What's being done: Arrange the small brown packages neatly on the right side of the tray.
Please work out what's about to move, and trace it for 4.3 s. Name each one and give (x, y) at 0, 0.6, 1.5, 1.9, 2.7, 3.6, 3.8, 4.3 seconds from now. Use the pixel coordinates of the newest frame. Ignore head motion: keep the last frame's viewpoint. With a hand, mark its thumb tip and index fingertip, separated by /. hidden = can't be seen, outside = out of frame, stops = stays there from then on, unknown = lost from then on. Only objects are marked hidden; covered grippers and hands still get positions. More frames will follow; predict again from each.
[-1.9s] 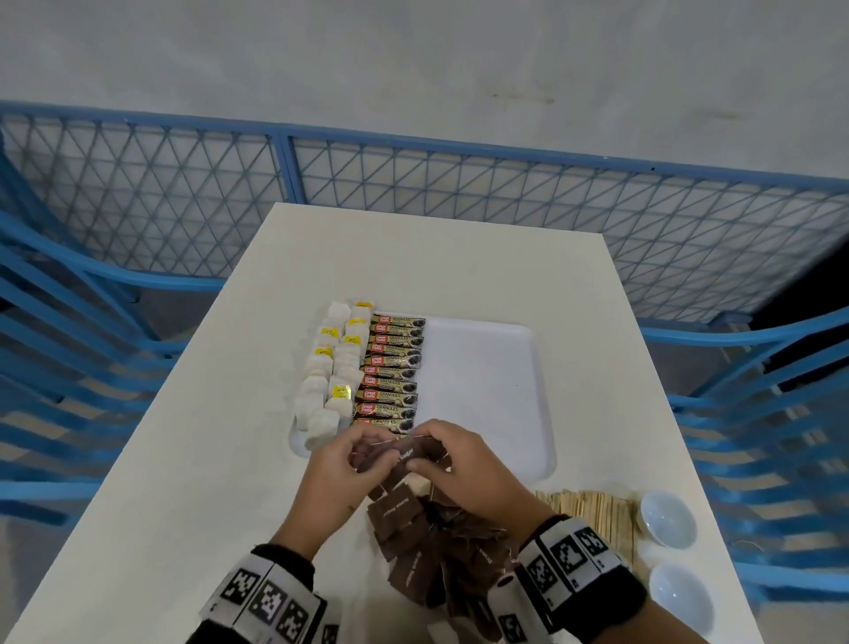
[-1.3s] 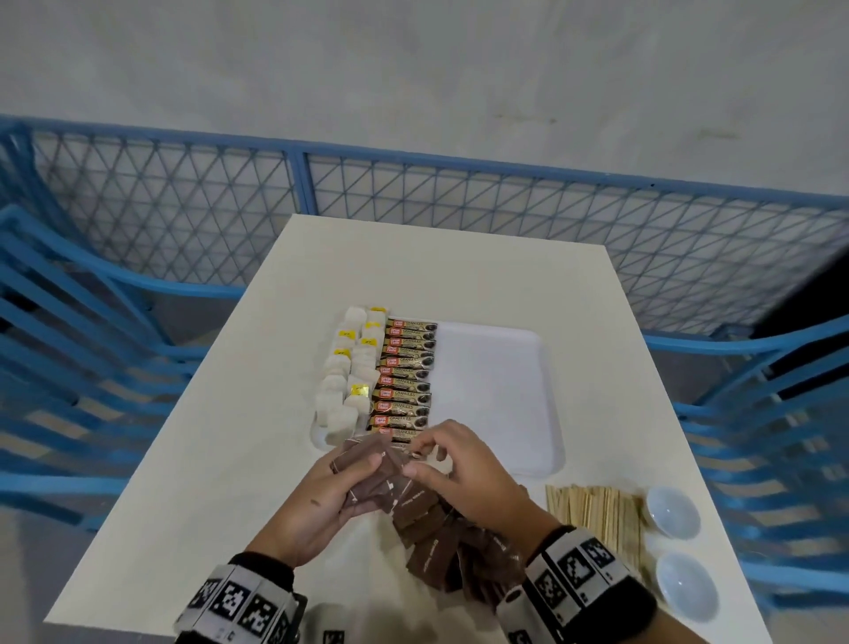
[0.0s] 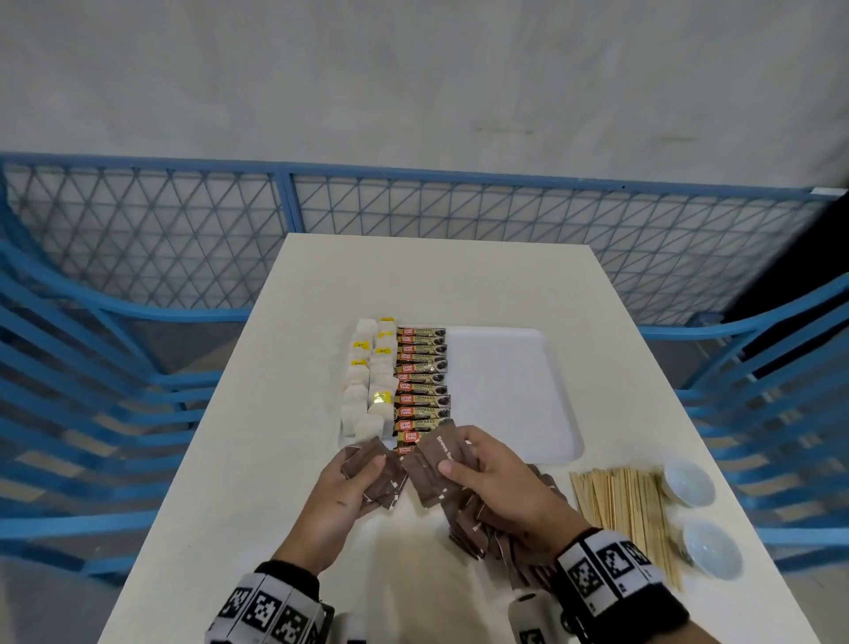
bunch of brown sugar packets: (374, 473) (442, 438) (445, 431) (380, 401) (373, 380) (399, 376) (390, 374) (375, 379)
brown sugar packet: hidden hidden (497, 390) (480, 333) (461, 323) (461, 315) stops
brown sugar packet: hidden hidden hidden hidden hidden (443, 339) (460, 330) (498, 322)
left hand: (383, 457)/(388, 447) (473, 440)/(464, 408) (457, 433)/(465, 411) (390, 396)/(390, 367) (386, 378)/(389, 358) (419, 356)/(410, 354) (403, 355)/(401, 350) (385, 364)/(388, 355)
right hand: (441, 462)/(436, 442) (482, 428)/(485, 426) (504, 402)/(508, 397) (489, 343)/(493, 337) (473, 327)/(484, 322) (445, 354)/(438, 347) (464, 345)/(466, 334) (505, 331)/(505, 327)

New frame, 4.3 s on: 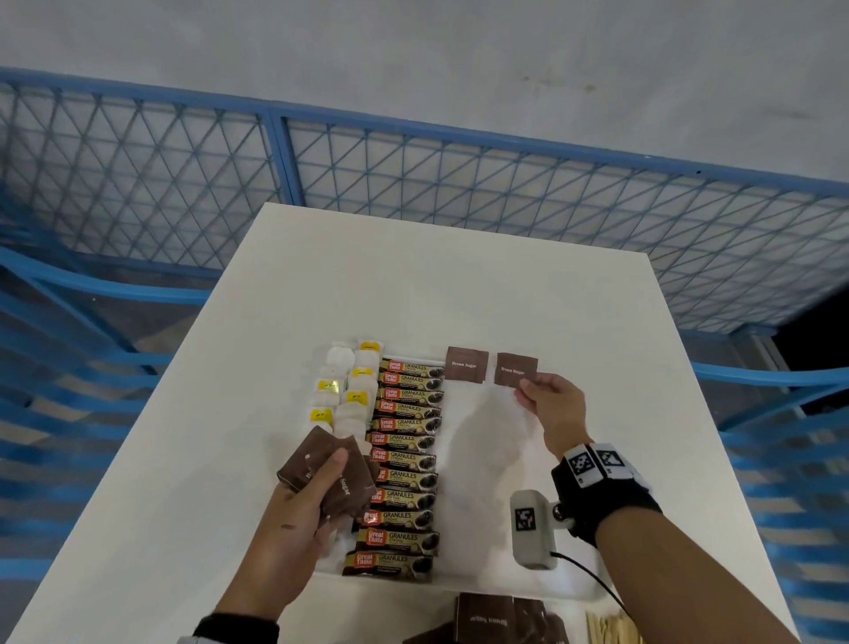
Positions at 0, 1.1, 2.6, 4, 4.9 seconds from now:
bunch of brown sugar packets: (326, 474) (354, 475) (355, 486) (384, 514) (368, 504)
brown sugar packet: hidden hidden (449, 396) (464, 375) (464, 375)
brown sugar packet: hidden hidden hidden (379, 472) (507, 375)
left hand: (342, 452)/(351, 433) (372, 458)/(369, 423) (362, 485)/(377, 464) (398, 498)/(405, 471) (370, 485)/(378, 459)
right hand: (524, 382)/(525, 376) (427, 426)/(429, 442) (465, 411)/(470, 405) (396, 473)/(393, 467) (520, 386)/(523, 381)

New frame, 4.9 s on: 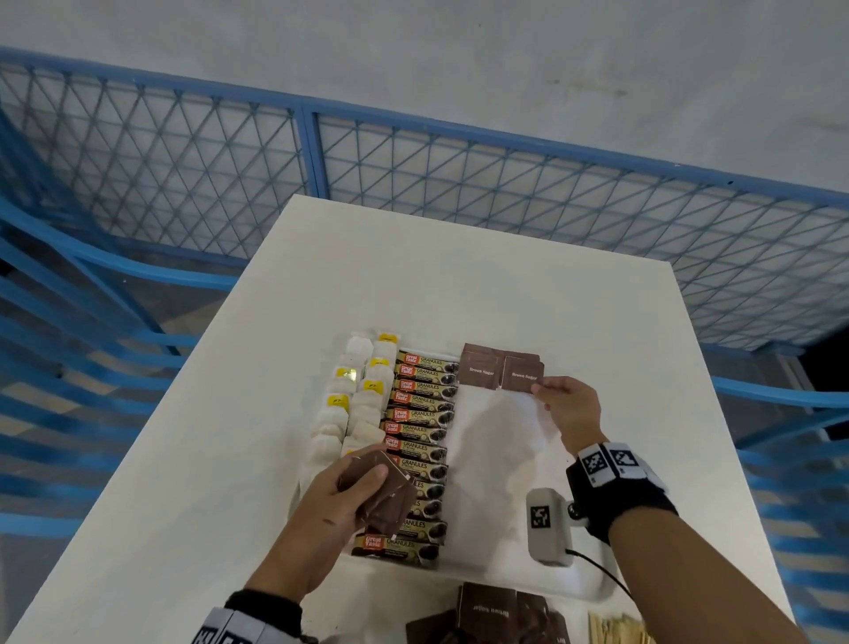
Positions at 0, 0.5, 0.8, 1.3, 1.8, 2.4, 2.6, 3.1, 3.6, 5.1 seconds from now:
bunch of brown sugar packets: (379, 489) (380, 486) (382, 483) (399, 517) (391, 527) (378, 514) (377, 508) (380, 501) (390, 508) (395, 502)
brown sugar packet: hidden hidden hidden hidden (413, 479) (485, 374) (479, 375) stops
left hand: (382, 470)/(391, 446) (385, 466)/(395, 450) (386, 462)/(394, 443) (393, 480)/(409, 463) (390, 499)/(401, 486) (374, 505)/(386, 475) (375, 494)/(384, 466) (383, 488)/(386, 462) (391, 490)/(391, 467) (390, 504)/(395, 478)
right hand: (534, 386)/(537, 382) (537, 383)/(547, 382) (515, 391)/(520, 391) (406, 493)/(414, 489) (424, 506)/(420, 489) (493, 388)/(498, 385) (485, 387)/(493, 385) (486, 387)/(509, 378) (418, 450)/(417, 473) (528, 389)/(542, 383)

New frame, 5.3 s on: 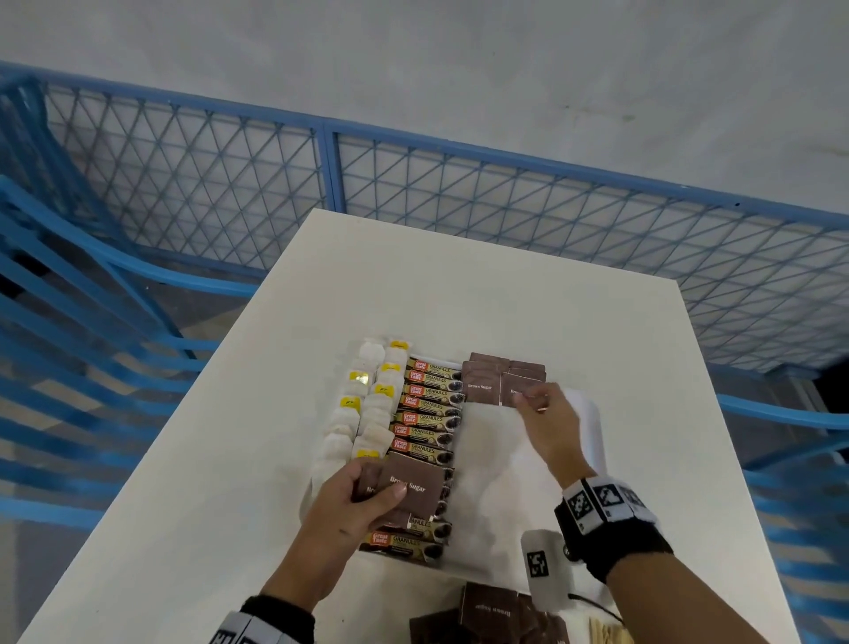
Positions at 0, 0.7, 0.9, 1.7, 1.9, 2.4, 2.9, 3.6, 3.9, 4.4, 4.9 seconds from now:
bunch of brown sugar packets: (405, 489) (430, 472) hidden hidden hidden hidden hidden hidden hidden hidden hidden
brown sugar packet: hidden (472, 456) (516, 431) (524, 397) (524, 397) (524, 405) stops
brown sugar packet: hidden hidden (463, 443) (487, 391) (485, 389) (482, 396) stops
bunch of brown sugar packets: hidden hidden hidden hidden hidden hidden hidden (488, 617) (453, 613) (402, 595) (407, 613)
small bunch of brown sugar packets: hidden hidden hidden hidden hidden hidden hidden hidden outside (456, 628) (492, 636)
left hand: (402, 492)/(404, 471) (428, 473)/(441, 456) (454, 444)/(455, 435) (473, 386)/(472, 379) (473, 385)/(470, 371) (471, 470)/(481, 469) outside/(509, 606) (492, 623)/(494, 594) (445, 609)/(457, 602) (417, 605)/(426, 585) (415, 595)/(434, 568)
right hand: (517, 393)/(525, 393) (478, 473)/(476, 468) (521, 447)/(528, 446) (534, 409)/(548, 400) (534, 407)/(550, 399) (551, 467)/(551, 460) outside/(505, 601) (533, 629)/(520, 607) (539, 640)/(530, 620) (459, 633)/(463, 611) (499, 632)/(487, 602)

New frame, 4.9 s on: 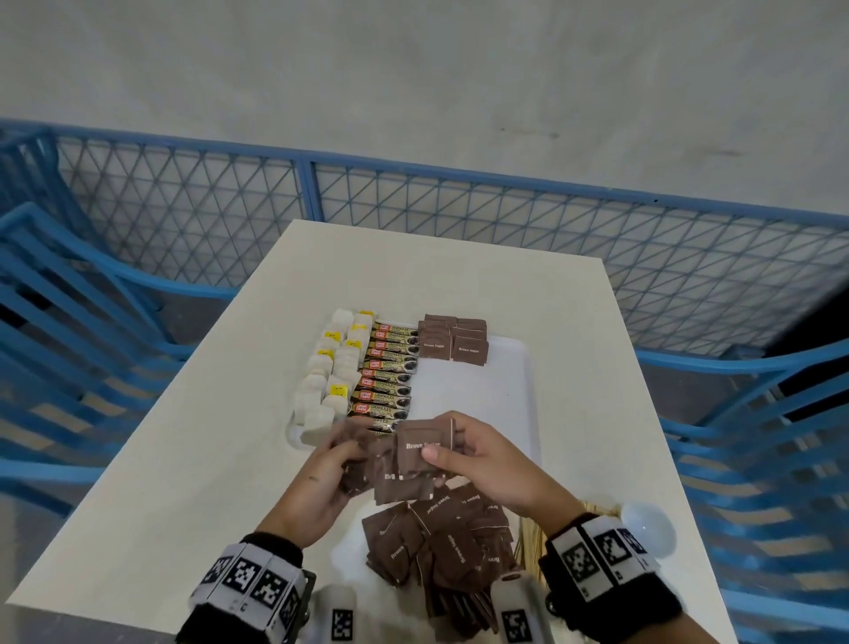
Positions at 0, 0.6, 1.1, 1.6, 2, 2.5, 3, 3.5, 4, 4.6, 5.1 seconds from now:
bunch of brown sugar packets: (363, 458) (354, 472) (310, 485) (325, 468) (356, 446) (338, 423) (331, 412) (327, 401) (340, 397) (349, 394) (351, 406)
small bunch of brown sugar packets: hidden hidden (388, 540) (399, 495) (382, 437) hidden hidden hidden hidden hidden hidden
brown sugar packet: hidden hidden hidden hidden hidden hidden (411, 374) (433, 349) (430, 348) (426, 339) (426, 339)
brown sugar packet: hidden hidden hidden hidden hidden hidden hidden hidden hidden (360, 365) (439, 356)
left hand: (369, 446)/(383, 428) (377, 461)/(390, 445) (330, 464)/(336, 444) (350, 437)/(359, 434) (360, 414)/(391, 422) (336, 434)/(357, 403) (351, 414)/(355, 388) (349, 388)/(348, 380) (362, 398)/(358, 377) (369, 385)/(372, 377) (361, 409)/(369, 385)
right hand: (424, 448)/(418, 436) (378, 464)/(370, 420) (394, 585)/(382, 521) (380, 519)/(383, 479) (342, 462)/(350, 401) (351, 422)/(358, 392) (425, 389)/(422, 385) (442, 358)/(447, 355) (443, 353)/(454, 346) (369, 392)/(378, 388) (451, 376)/(450, 369)

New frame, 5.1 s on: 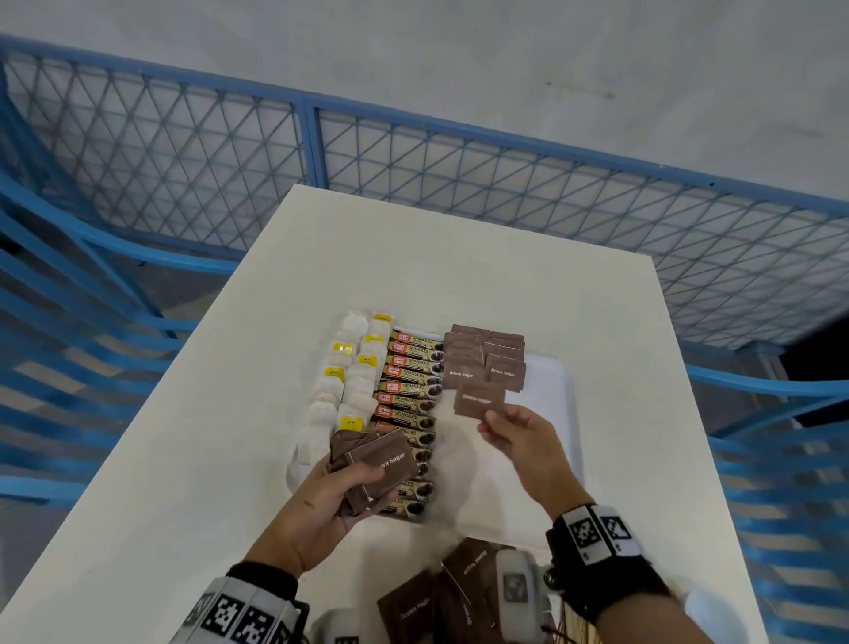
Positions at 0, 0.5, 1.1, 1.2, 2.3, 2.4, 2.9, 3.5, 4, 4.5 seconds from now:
brown sugar packet: (479, 400) (505, 377) (504, 376) (504, 376) (504, 376) (504, 376) (504, 376) (504, 376) hidden hidden
brown sugar packet: hidden hidden hidden (403, 456) (467, 384) stops
brown sugar packet: hidden hidden hidden hidden hidden hidden hidden (411, 454) (511, 387) (503, 385)
right hand: (488, 418)/(487, 410) (513, 386)/(523, 388) (445, 412)/(441, 425) (421, 443)/(416, 450) (476, 393)/(490, 386) (474, 394)/(490, 387) (457, 390)/(461, 393) (427, 457)/(423, 452) (520, 395)/(524, 394) (513, 387)/(531, 387)

